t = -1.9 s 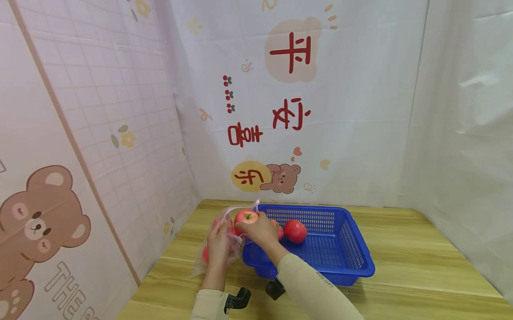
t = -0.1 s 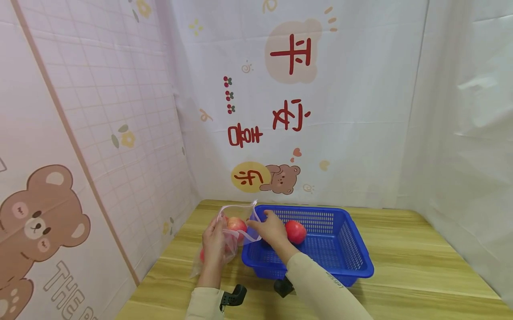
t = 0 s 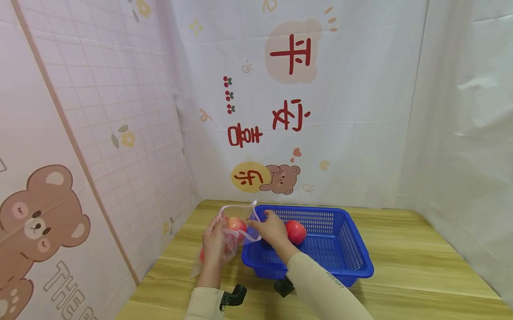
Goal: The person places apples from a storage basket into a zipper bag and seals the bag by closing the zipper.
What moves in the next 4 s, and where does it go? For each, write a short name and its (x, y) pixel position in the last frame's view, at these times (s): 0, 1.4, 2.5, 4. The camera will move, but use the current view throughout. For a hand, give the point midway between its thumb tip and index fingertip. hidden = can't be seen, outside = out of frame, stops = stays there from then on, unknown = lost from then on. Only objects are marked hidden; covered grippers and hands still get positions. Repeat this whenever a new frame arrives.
right hand: (258, 218) (280, 216) (298, 207) (301, 205)

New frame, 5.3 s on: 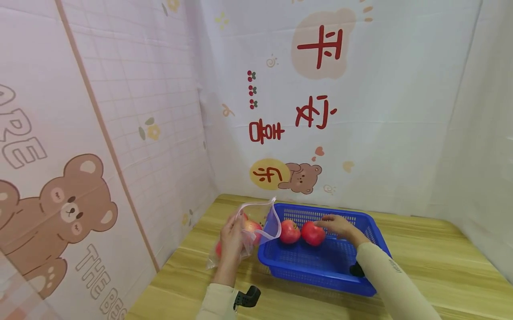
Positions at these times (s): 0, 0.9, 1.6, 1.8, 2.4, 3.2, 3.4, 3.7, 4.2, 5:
red apple: (313, 233) (312, 234) (313, 234) (313, 230) (313, 220) (304, 212) (304, 212) (305, 210) (299, 209) (281, 212)
right hand: (320, 224) (316, 230) (314, 232) (315, 227) (314, 217) (306, 209) (306, 208) (305, 207) (300, 205) (282, 208)

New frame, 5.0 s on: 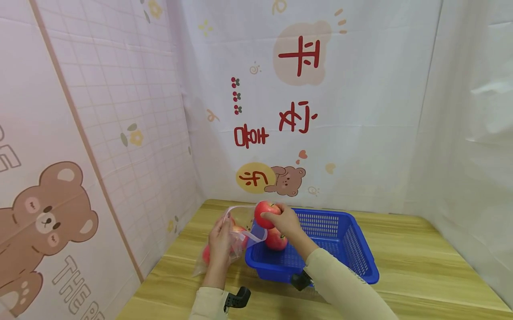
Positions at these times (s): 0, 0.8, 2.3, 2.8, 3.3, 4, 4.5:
red apple: (267, 214) (255, 219) (255, 224) (251, 222) (241, 226) stops
right hand: (267, 211) (257, 216) (260, 224) (257, 222) (258, 217) (267, 210) (275, 202)

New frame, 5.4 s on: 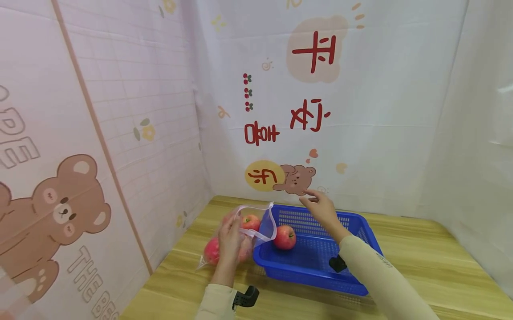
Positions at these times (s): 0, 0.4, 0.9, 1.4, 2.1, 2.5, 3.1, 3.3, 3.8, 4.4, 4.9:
red apple: (284, 237) (284, 237) (284, 237) (284, 237) (284, 237) (284, 237) (284, 236) (286, 234) (291, 222) (291, 212) (288, 208)
right hand: (303, 195) (306, 203) (301, 210) (292, 215) (285, 226) (283, 233) (284, 237) (286, 234) (290, 220) (292, 208) (289, 203)

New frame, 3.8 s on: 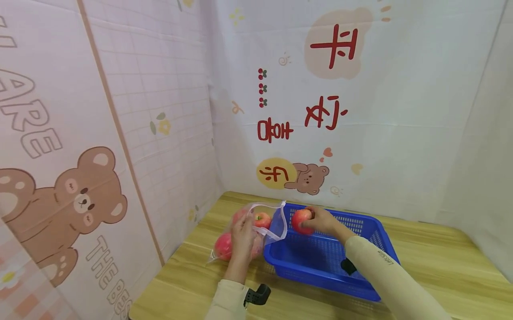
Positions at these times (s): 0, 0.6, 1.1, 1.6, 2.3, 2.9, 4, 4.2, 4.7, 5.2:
red apple: (303, 221) (304, 212) (300, 207) (297, 215) (278, 221) (262, 220) stops
left hand: (254, 215) (255, 216) (255, 216) (254, 214) (254, 215) (255, 218) (253, 210) (249, 206) (244, 202) (237, 197)
right hand: (302, 220) (304, 207) (301, 202) (299, 210) (279, 216) (282, 212) (292, 208) (289, 208) (281, 208) (278, 212)

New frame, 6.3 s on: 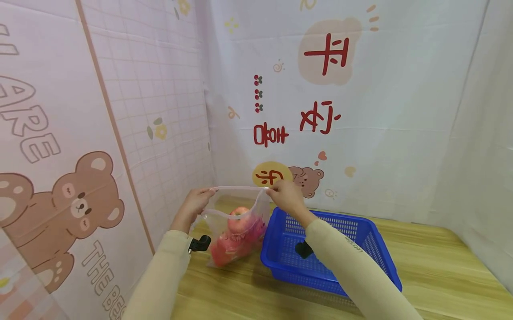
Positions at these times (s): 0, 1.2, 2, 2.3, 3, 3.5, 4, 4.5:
clear zipper bag: (237, 226) (235, 223) (238, 216) (238, 215) (240, 217) stops
red apple: (240, 220) (236, 210) (238, 203) (238, 203) (240, 204) stops
left hand: (214, 191) (199, 193) (207, 179) (210, 172) (264, 179) (269, 188) (270, 192) (270, 194)

